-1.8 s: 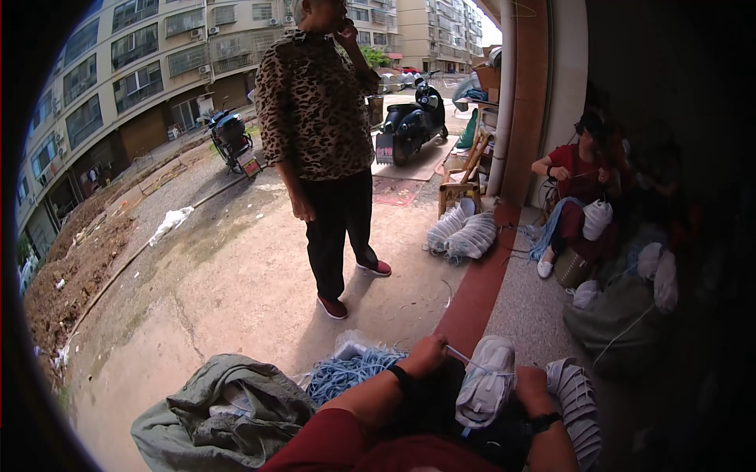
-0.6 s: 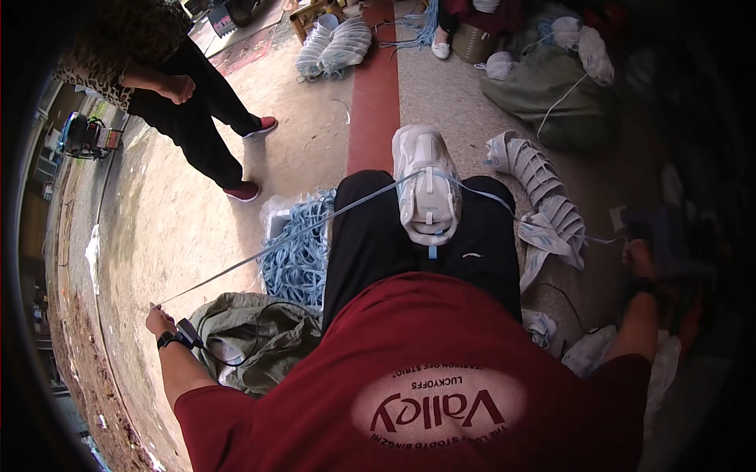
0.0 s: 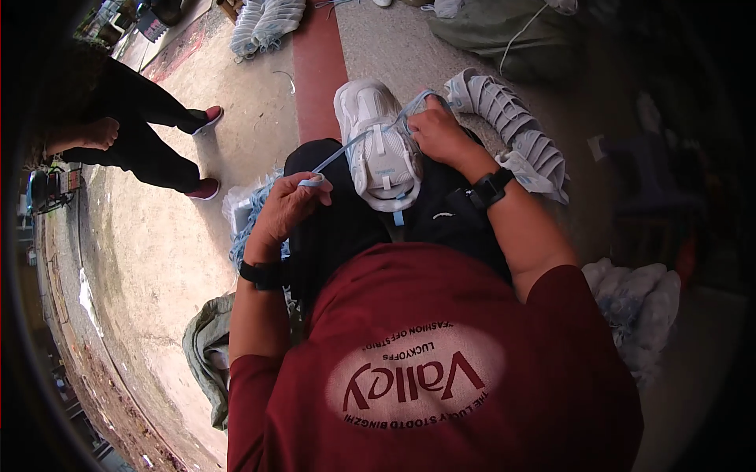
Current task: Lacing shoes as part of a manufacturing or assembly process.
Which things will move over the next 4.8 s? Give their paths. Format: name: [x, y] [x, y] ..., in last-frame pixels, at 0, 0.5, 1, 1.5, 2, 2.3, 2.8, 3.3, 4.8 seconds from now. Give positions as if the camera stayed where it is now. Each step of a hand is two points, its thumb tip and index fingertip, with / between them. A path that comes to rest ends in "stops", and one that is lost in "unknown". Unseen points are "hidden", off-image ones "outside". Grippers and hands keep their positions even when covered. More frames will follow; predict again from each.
light blue shoelace: [378, 127] [373, 136] [374, 140] [378, 143] [384, 136] [382, 133] [391, 126] [360, 136] [362, 129]
white shoe upper: [378, 146] [377, 149] [375, 149] [375, 148] [380, 149] [377, 145] [377, 147] [363, 141] [372, 145]
left hand: [315, 178]/[324, 192] [374, 165]/[385, 152] [373, 163]/[383, 145] [374, 169]/[387, 150] [375, 167]/[383, 153] [380, 163]/[384, 148] [389, 145]/[382, 142] [386, 190]/[391, 175] [358, 127]/[358, 129]
right hand: [416, 131]/[418, 130] [396, 122]/[398, 125] [390, 123]/[396, 121] [388, 135]/[390, 127] [391, 136]/[397, 134] [396, 134]/[392, 132] [399, 139]/[390, 135] [381, 182]/[371, 177] [378, 151]/[372, 127]

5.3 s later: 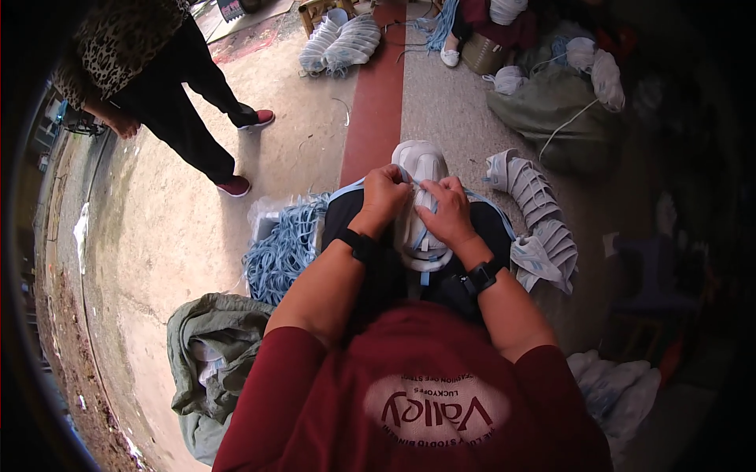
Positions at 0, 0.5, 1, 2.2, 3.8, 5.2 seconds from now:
light blue shoelace: [413, 185] [422, 193] [420, 190] [454, 206] [441, 221] [479, 279]
white shoe upper: [422, 205] [423, 206] [422, 206] [425, 208] [432, 225] [423, 209]
left hand: [408, 184]/[405, 184] [414, 185]/[408, 185] [413, 194]/[411, 188] [419, 200]/[410, 197] [428, 242]/[423, 244] [463, 227]/[448, 226]
right hand: [420, 210]/[424, 184] [422, 201]/[424, 189] [421, 196]/[424, 188] [568, 249]/[549, 256] [427, 252]/[422, 257] unknown

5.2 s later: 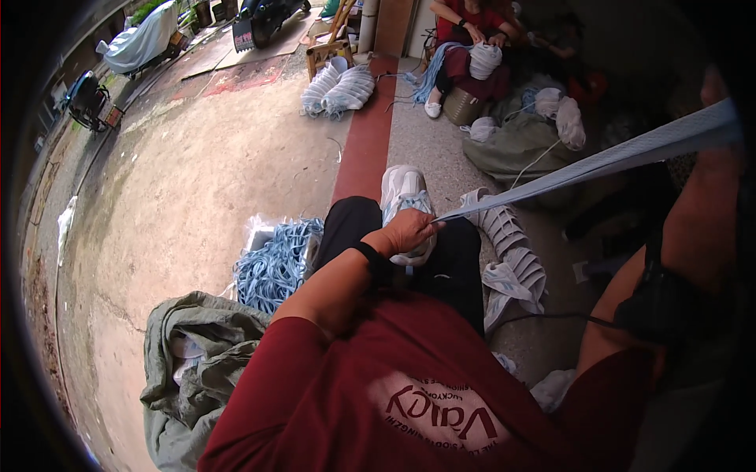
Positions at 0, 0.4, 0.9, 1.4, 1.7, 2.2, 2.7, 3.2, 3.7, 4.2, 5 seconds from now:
light blue shoelace: [455, 212] [403, 232] [403, 232] [389, 241] [385, 242] [397, 235] [393, 232] [404, 247] [403, 258] [403, 242] [395, 250]
left hand: [440, 227]/[428, 229] [425, 256]/[423, 257] [429, 251]/[419, 258] [421, 247]/[407, 256] [420, 243]/[405, 253] [432, 245]/[420, 255] [434, 240]/[423, 253] [458, 262]/[436, 273] [447, 270]/[440, 273] [443, 263]/[435, 264] [435, 267]/[425, 267]

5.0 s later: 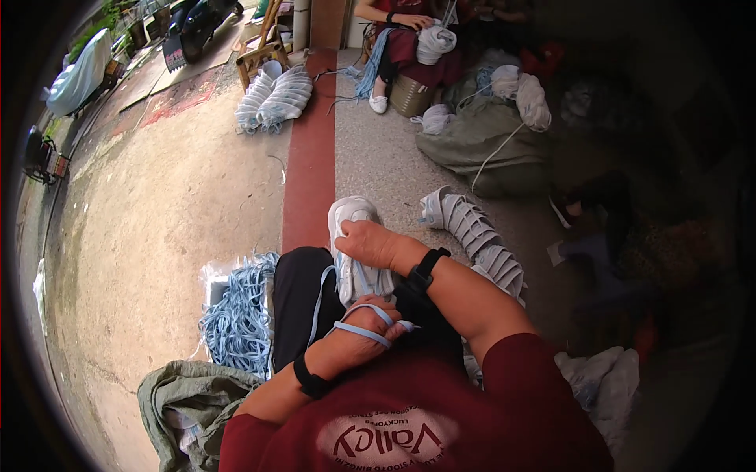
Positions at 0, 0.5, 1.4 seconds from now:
left hand: [404, 328]/[393, 328] [401, 326]/[390, 327] [422, 363]/[415, 357]
right hand: [348, 249]/[348, 246] [339, 248]/[342, 244] [369, 222]/[372, 226]

